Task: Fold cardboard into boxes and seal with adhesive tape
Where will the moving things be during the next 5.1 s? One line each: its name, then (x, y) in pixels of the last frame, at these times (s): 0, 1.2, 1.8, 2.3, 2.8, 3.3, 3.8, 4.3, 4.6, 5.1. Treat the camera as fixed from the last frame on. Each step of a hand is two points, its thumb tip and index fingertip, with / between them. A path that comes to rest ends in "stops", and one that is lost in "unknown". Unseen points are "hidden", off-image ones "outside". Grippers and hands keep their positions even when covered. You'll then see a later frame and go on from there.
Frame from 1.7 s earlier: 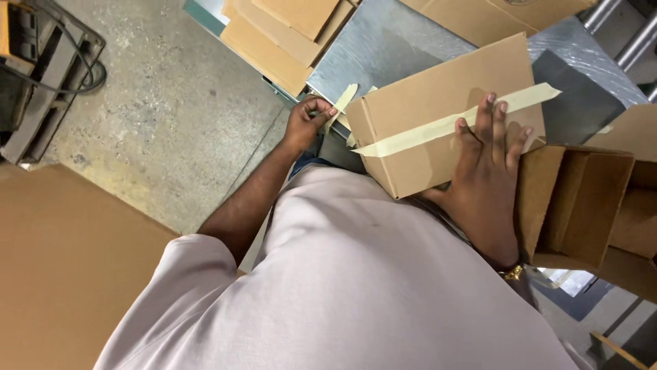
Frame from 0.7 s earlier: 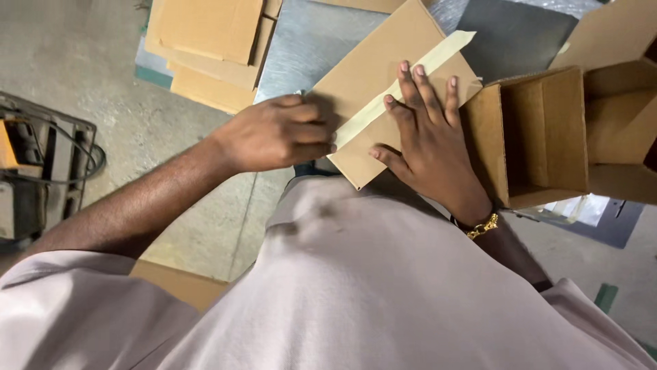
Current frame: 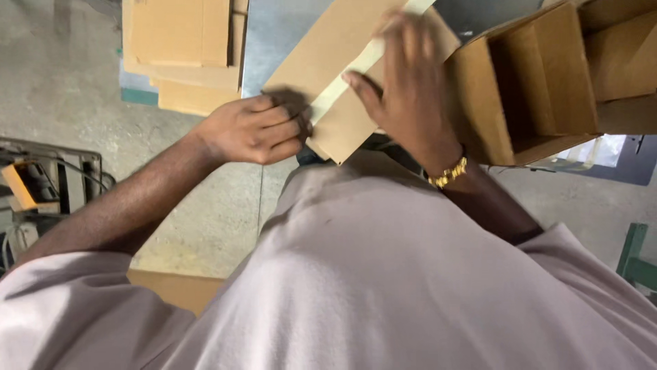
wide brown cardboard box: (354, 72) (307, 77) (306, 150) (352, 127) (363, 133) (380, 69) hidden (442, 4) outside (345, 15)
strip of masking tape: (357, 68) (350, 67) (340, 126) (339, 77) (352, 84) outside outside (389, 16) (354, 15) (333, 18)
left hand: (310, 136)/(295, 137) (271, 138)/(255, 93) (239, 182)/(238, 129) (242, 185)/(191, 74) (244, 208)/(235, 87) (260, 172)/(211, 55) (345, 166)/outside (230, 70)/(187, 19) (256, 7)/outside (318, 5)/outside

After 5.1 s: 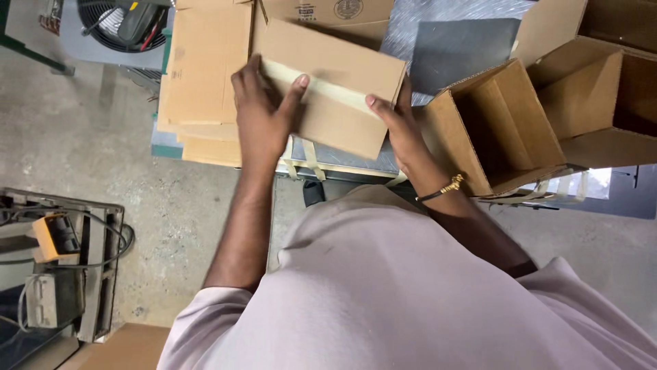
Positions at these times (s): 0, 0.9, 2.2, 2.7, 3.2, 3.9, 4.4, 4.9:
wide brown cardboard box: (328, 90) (328, 81) (504, 16) (500, 10) (497, 7) (418, 13) stops
strip of masking tape: (326, 90) (320, 76) hidden hidden hidden hidden hidden hidden
long narrow cardboard box: (208, 64) (208, 64) (208, 64) (208, 64) (208, 64) (207, 70) (200, 57) (136, 166)
left hand: (313, 82)/(263, 59) (325, 115)/(292, 58) outside unknown
right hand: (369, 100)/(396, 70) (371, 85)/(403, 52) (645, 98)/(642, 79) unknown

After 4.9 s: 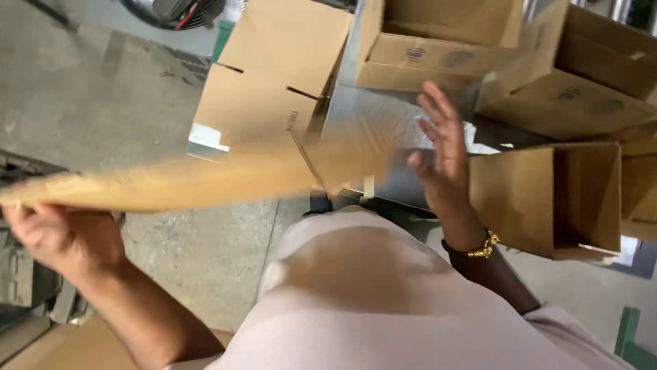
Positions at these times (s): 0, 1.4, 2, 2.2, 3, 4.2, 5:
long narrow cardboard box: (205, 177) (415, 123) (421, 124) (420, 125) (404, 153) (384, 168) (390, 162)
strip of masking tape: hidden hidden hidden hidden hidden (594, 228) (390, 173)
left hand: (51, 195)/(49, 191) (342, 105)/(338, 95) (359, 95)/(355, 66) (376, 107)/(348, 95) (371, 189)/(393, 147) (341, 199)/(351, 152) (362, 184)/(358, 141)
right hand: (420, 154)/(437, 95) (479, 138)/(512, 124) (475, 132)/(517, 105) (477, 127)/(485, 132) (457, 175)/(461, 173) (608, 249)/(612, 249) (363, 154)/(361, 144)

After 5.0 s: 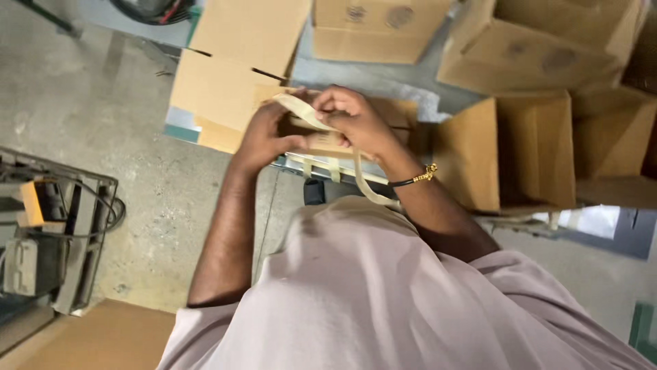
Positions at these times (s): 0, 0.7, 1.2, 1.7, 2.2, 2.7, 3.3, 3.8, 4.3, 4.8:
long narrow cardboard box: (339, 123) (327, 117) (325, 119) (324, 116) (327, 114) (334, 117) (342, 122) stops
strip of masking tape: (344, 139) (310, 112) (306, 113) (315, 113) (334, 124) (339, 119) (338, 119) (326, 111) (332, 115) (341, 117)
left hand: (313, 148)/(312, 108) (263, 100)/(261, 89) (237, 97)/(245, 103) (252, 117)/(244, 124) (306, 119)/(300, 111) (308, 120)/(298, 105) (266, 111)/(261, 102) (231, 94)/(214, 86) (240, 100)/(222, 95) (260, 109)/(249, 107)
right hand: (316, 119)/(313, 109) (346, 118)/(350, 105) (351, 107)/(358, 103) (355, 103)/(368, 95) (378, 135)/(386, 114) (407, 126)/(419, 118) (414, 126)/(416, 121) (416, 123)/(416, 120) stops

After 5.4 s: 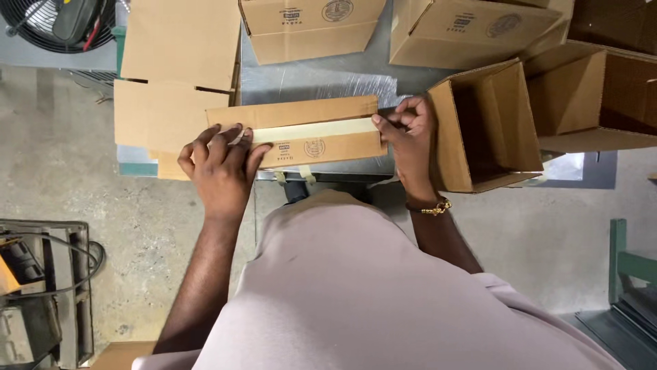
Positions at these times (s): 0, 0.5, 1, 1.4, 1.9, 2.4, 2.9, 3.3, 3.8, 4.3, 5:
strip of masking tape: (308, 129) (299, 127) (293, 127) (290, 124) (287, 121) (295, 122) (299, 128) (298, 126) stops
left hand: (272, 143)/(255, 132) (207, 141)/(211, 131) (182, 133)/(160, 125) (179, 130)/(141, 116) (174, 124)/(154, 115) (197, 125)/(187, 123) (245, 132)/(236, 133) (249, 126)/(237, 131) (249, 128)/(233, 130) (256, 129)/(234, 128) (234, 135)/(199, 119)
right hand: (375, 115)/(398, 110) (379, 113)/(395, 111) (380, 112)/(394, 111) (382, 108)/(397, 114) (380, 109)/(392, 117) (380, 111)/(393, 119) (375, 116)/(404, 120) (371, 119)/(391, 119) (372, 123)/(387, 133) (373, 119)/(393, 127) (379, 124)/(383, 104)

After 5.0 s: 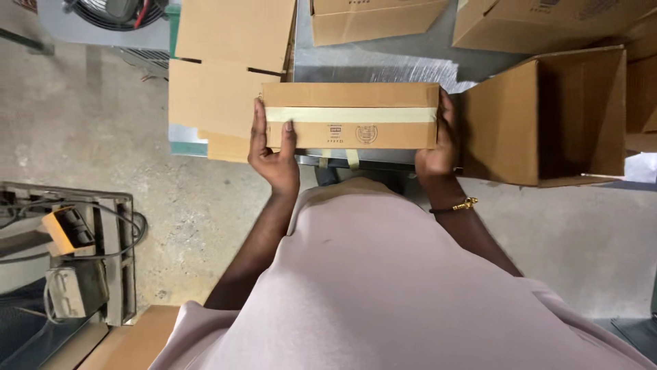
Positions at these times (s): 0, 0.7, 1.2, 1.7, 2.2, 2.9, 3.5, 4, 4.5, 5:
long narrow cardboard box: (349, 116) (445, 175) outside outside outside outside stops
strip of masking tape: (349, 114) (471, 162) hidden hidden hidden hidden hidden hidden hidden hidden
brown cardboard box with slotted flaps: (228, 62) (228, 62) (228, 62) (228, 62) (228, 62) (236, 69) (215, 84) (318, 159) (436, 109) (460, 137)
left hand: (291, 121)/(260, 104) (212, 143)/(193, 133) outside outside outside (225, 102)/(219, 125) (189, 157)/(187, 155) (187, 203)/(182, 190) (349, 157)/(380, 71) (385, 210)/(371, 121)
right hand: (438, 113)/(442, 91) (519, 237)/(577, 169) outside outside/(613, 203) outside (445, 243)/(443, 228) (397, 165)/(392, 146) (459, 162)/(461, 124) (513, 150)/(505, 92) (489, 178)/(522, 160)

